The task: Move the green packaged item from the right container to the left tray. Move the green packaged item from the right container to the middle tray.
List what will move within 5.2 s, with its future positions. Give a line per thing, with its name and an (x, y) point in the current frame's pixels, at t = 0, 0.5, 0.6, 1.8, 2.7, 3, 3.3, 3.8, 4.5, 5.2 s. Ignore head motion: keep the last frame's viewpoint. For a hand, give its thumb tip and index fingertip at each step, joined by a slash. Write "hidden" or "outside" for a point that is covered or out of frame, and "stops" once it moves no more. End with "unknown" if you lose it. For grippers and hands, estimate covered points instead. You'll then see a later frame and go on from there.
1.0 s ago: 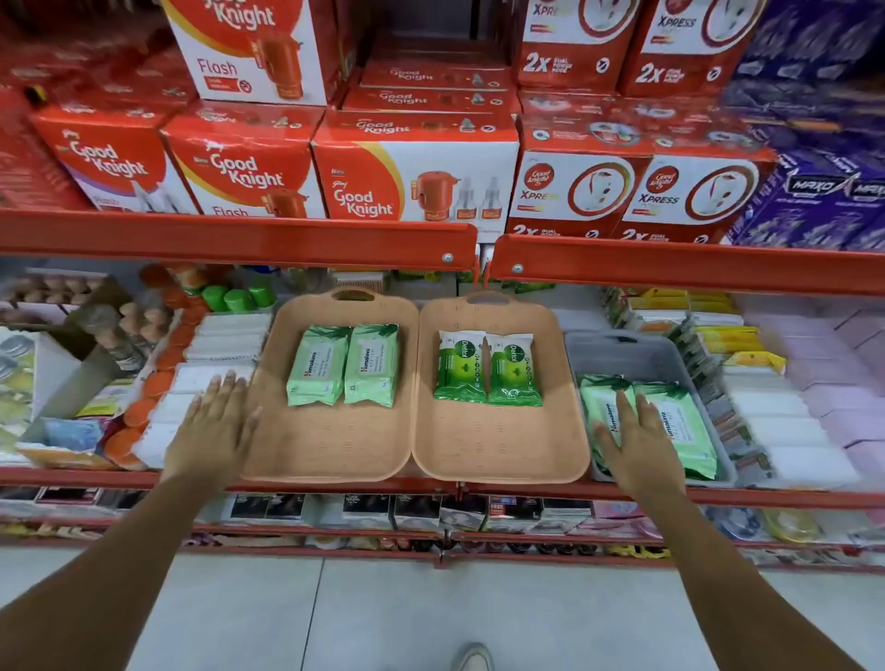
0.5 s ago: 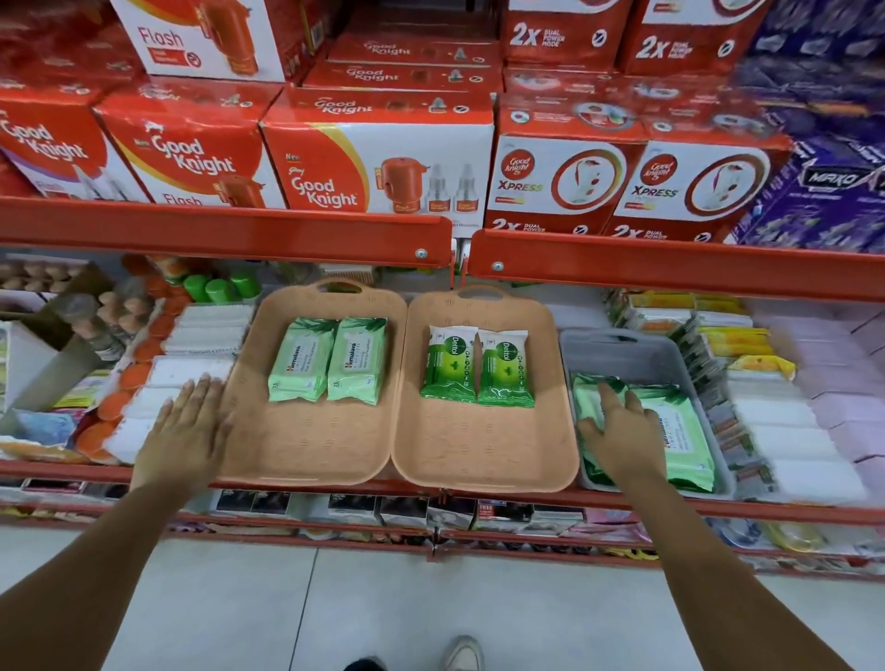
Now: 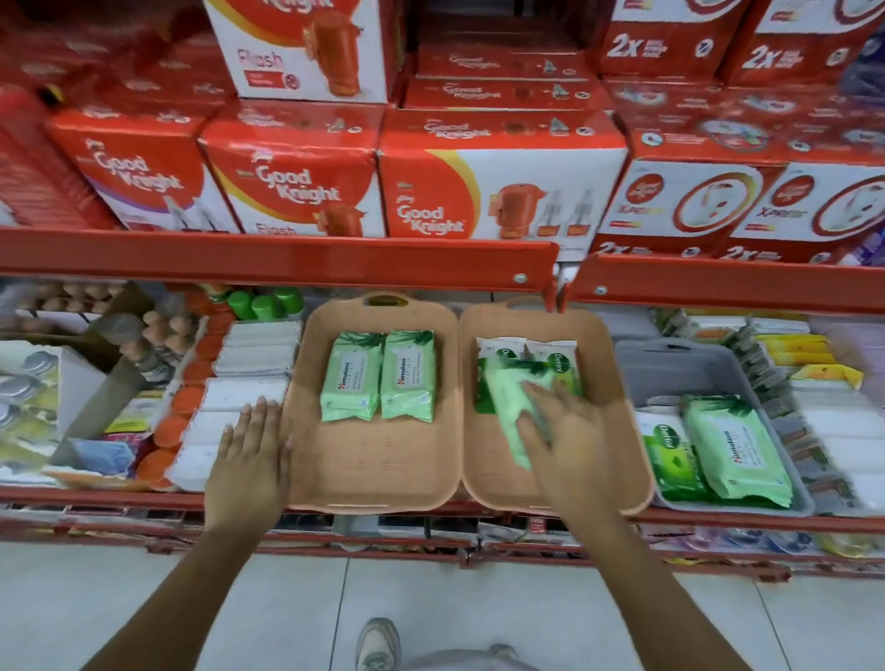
light green Himalaya wipes pack: (519, 404) (342, 411) (340, 413) (344, 432) stops
light green Himalaya wipes pack: (737, 450) (737, 450) (737, 450) (723, 433) (400, 398) (406, 424) stops
green and white Dettol wipes pack: (669, 452) (669, 452) (669, 452) (669, 452) (669, 452) (669, 452) (666, 446) (660, 437) (504, 421) (512, 434)
right hand: (519, 413)/(521, 381) (337, 458)/(332, 407) (329, 460)/(330, 408) (705, 452)/(737, 425) (382, 438)/(386, 388) (408, 417)/(416, 371) (631, 427)/(644, 405) (659, 459)/(664, 426) (497, 453)/(501, 414) (703, 457)/(727, 437)

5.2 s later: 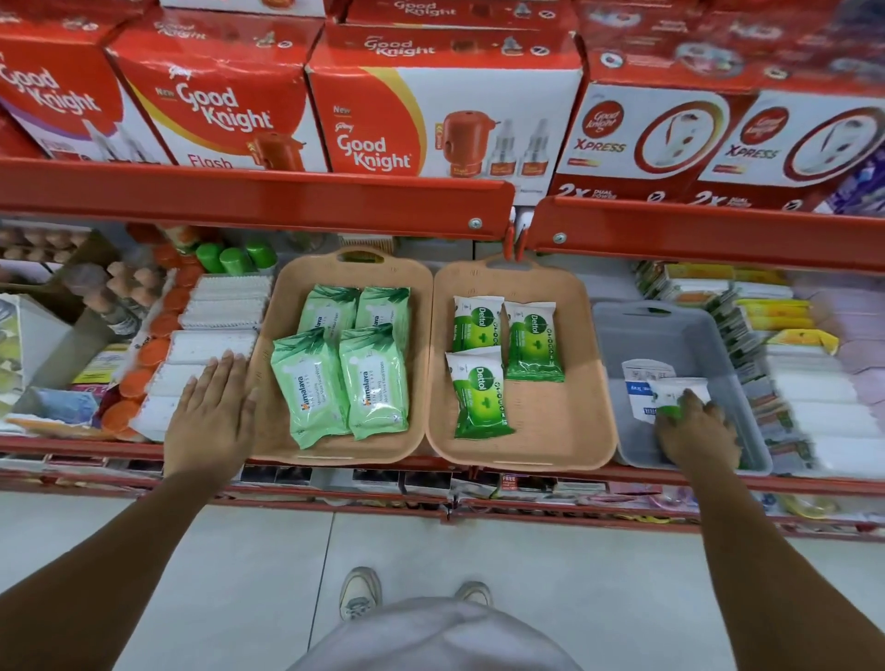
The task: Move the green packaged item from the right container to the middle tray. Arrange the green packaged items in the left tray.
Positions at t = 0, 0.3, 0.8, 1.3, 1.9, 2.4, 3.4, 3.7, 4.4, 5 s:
light green Himalaya wipes pack: (373, 380) (373, 380) (373, 380) (368, 382) (375, 393) (373, 384) (378, 393) (378, 389) (377, 406) (375, 404)
green and white Dettol wipes pack: (683, 405) (666, 390) (525, 374) (531, 389) stops
left hand: (251, 395)/(234, 362) (246, 390)/(228, 356) (240, 391)/(225, 355) (337, 375)/(311, 333) (347, 372)/(338, 332) (327, 382)/(318, 342) (329, 392)/(326, 357) (328, 389)/(321, 354) (328, 347)/(326, 318) (350, 342)/(338, 315)
right hand: (664, 418)/(691, 398) (661, 404)/(674, 386) (504, 386)/(523, 370) (338, 378)/(339, 332) (381, 374)/(386, 333) (337, 404)/(361, 353) (337, 403)/(356, 364) (338, 400)/(353, 361) (343, 351)/(353, 318) (367, 346)/(377, 318)

